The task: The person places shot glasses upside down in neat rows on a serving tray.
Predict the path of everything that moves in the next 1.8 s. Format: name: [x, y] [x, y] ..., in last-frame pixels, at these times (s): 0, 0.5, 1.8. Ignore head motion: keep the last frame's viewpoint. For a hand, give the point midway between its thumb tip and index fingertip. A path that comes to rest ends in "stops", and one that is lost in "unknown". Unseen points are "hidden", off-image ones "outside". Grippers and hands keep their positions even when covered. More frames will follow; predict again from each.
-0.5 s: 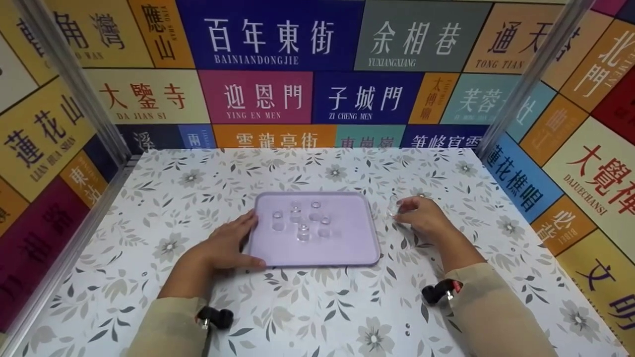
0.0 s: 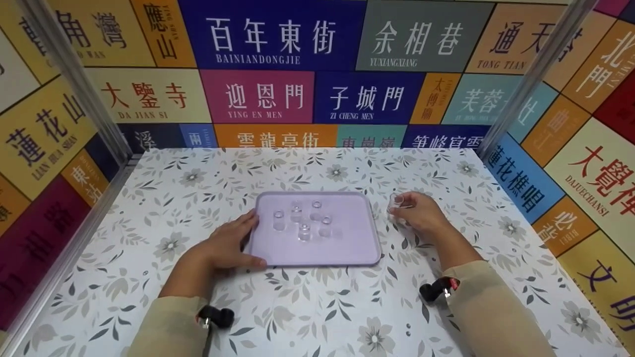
clear shot glass: [395, 204] [386, 201] [341, 210]
right hand: [398, 201] [387, 194] [342, 202]

